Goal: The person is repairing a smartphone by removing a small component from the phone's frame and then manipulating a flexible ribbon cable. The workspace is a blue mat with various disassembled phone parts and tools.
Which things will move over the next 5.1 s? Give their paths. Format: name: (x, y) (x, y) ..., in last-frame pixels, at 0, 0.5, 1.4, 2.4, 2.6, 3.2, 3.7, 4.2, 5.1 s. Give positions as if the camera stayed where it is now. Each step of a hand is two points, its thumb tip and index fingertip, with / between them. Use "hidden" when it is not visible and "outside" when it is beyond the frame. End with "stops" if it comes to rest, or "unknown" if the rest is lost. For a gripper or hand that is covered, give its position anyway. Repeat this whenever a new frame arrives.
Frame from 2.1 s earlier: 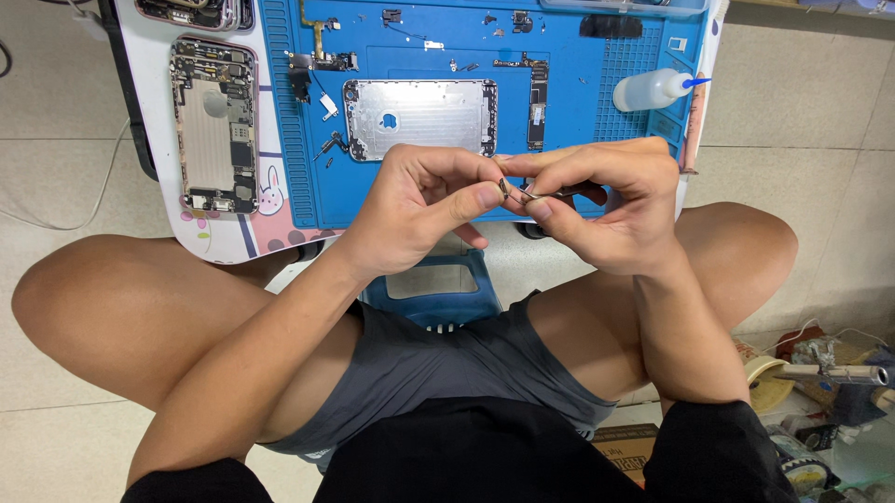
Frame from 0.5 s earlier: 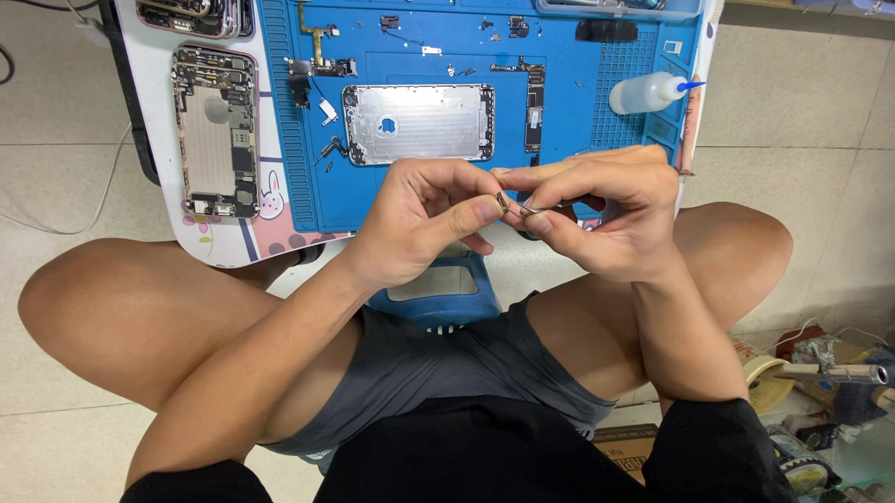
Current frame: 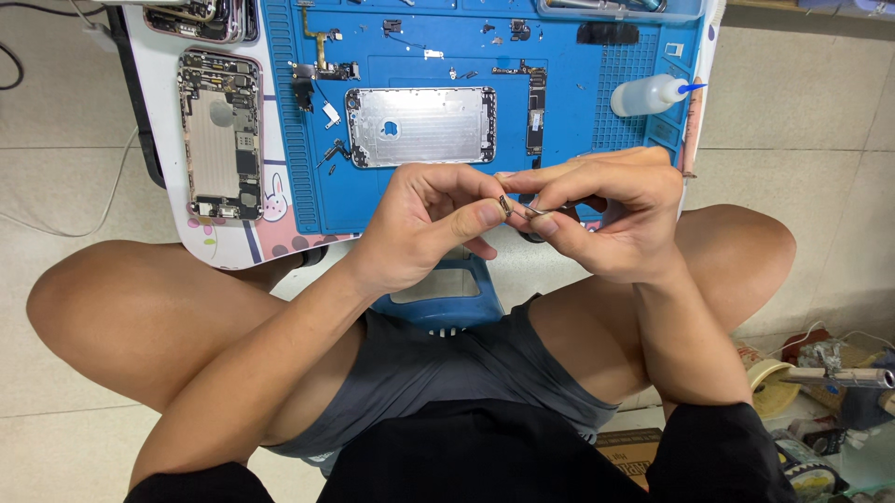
right hand: (531, 214)/(531, 212) (527, 213)/(531, 217) (529, 215)/(536, 219) (533, 218)/(535, 219) (526, 218)/(532, 222) (525, 214)/(529, 218) (525, 224)/(532, 221) (530, 219)/(535, 217) (524, 226)/(529, 233)

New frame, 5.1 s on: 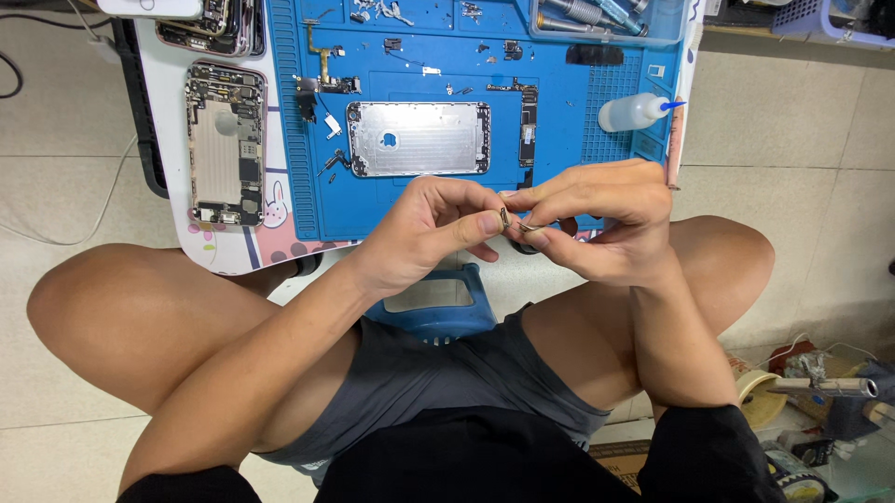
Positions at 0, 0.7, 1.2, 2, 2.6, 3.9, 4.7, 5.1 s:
tiny dark and gold phone component: (503, 217) (502, 217) (499, 214) (497, 214) (496, 214) (500, 183) (493, 179) (484, 178)
metal tweezers: (531, 228) (530, 222) (530, 224) (527, 220) (525, 222) (527, 218) (539, 175) (524, 176)
left hand: (506, 219)/(517, 221) (505, 219)/(517, 216) (502, 216)/(515, 218) (500, 213)/(514, 217) (498, 215)/(513, 219) (494, 181)/(508, 176) (493, 189)/(502, 186) (483, 185)/(489, 194)
right hand: (519, 228)/(523, 235) (516, 221)/(522, 231) (514, 225)/(520, 232) (512, 221)/(517, 230) (513, 218)/(515, 231) (516, 172)/(509, 184) (501, 168)/(503, 176) (525, 172)/(495, 165)

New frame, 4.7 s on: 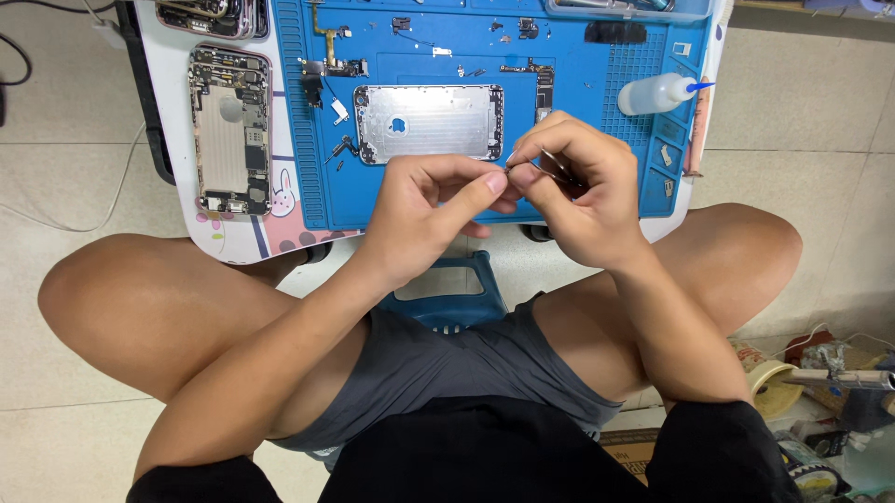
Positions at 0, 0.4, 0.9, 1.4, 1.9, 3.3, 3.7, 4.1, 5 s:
tiny dark and gold phone component: (506, 170) (497, 170) (483, 164) (481, 165) (482, 169) (476, 165) (476, 163) (494, 171) (504, 159)
metal tweezers: (555, 166) (539, 167) (512, 179) (506, 177) (507, 181) (497, 177) (497, 175) (530, 169) (557, 172)
left hand: (506, 181)/(515, 178) (496, 177)/(502, 186) (484, 175)/(489, 187) (481, 175)/(484, 190) (484, 177)/(487, 190) (478, 174)/(481, 183) (478, 172)/(481, 181) (494, 178)/(496, 177) (502, 167)/(507, 157)
right hand: (515, 159)/(517, 167) (541, 163)/(508, 155) (503, 169)/(484, 166) (498, 171)/(481, 170) (502, 171)/(481, 173) (494, 171)/(474, 169) (495, 170)/(474, 164) (504, 175)/(492, 139) (510, 156)/(508, 161)

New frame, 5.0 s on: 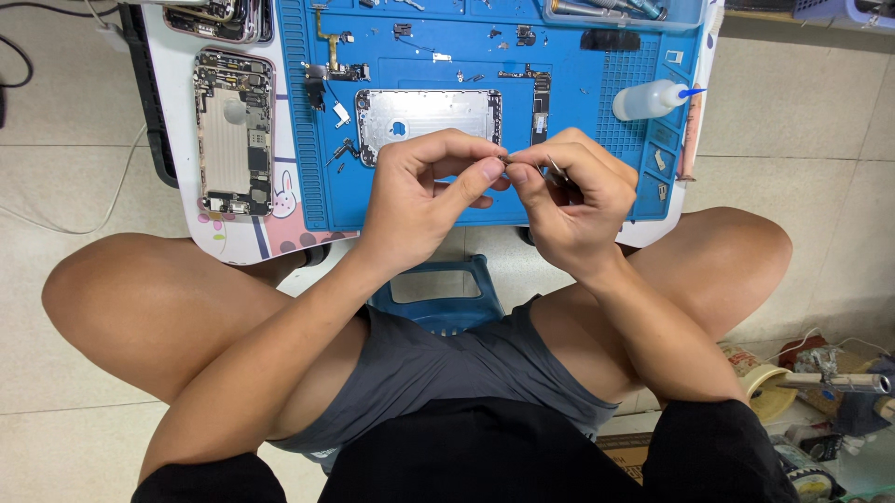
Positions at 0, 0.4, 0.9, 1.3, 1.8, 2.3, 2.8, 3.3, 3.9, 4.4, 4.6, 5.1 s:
tiny dark and gold phone component: (505, 159) (506, 160) (502, 181) (499, 198) (495, 218) outside (520, 26) (528, 33) (523, 36) (521, 45) stops
metal tweezers: (557, 172) (558, 174) (571, 161) (579, 172) (607, 220) outside (608, 10) (602, 40) (580, 40) (567, 56) stops
left hand: (503, 167)/(508, 157) (504, 161)/(511, 157) (489, 151)/(486, 156) (467, 168)/(466, 166) (488, 222)/(494, 210) outside (508, 29)/(527, 18) (523, 35)/(537, 25) (517, 39)/(528, 22) (515, 47)/(525, 34) (512, 48)/(522, 35) (507, 44)/(516, 32)
right hand: (511, 157)/(509, 162) (508, 161)/(510, 166) (552, 162)/(537, 137) (562, 169)/(556, 146) (602, 225)/(586, 196) outside (618, 4)/(588, 2) (599, 41)/(575, 46) (578, 43)/(564, 31) (566, 54)/(570, 55) (565, 49)/(567, 46) (565, 51)/(564, 46)

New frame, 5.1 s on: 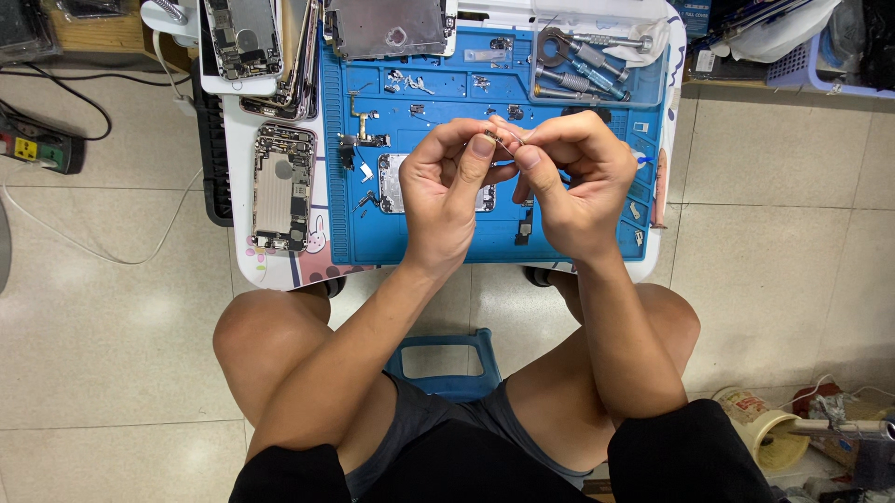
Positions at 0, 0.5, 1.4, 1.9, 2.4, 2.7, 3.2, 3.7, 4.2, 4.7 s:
right hand: (520, 147)/(520, 142) (521, 146)/(521, 141) (517, 144)/(517, 139) (507, 142)/(512, 142) (509, 144)/(512, 139) (507, 144)/(511, 142) (510, 144)/(514, 139) (508, 143)/(512, 139) stops

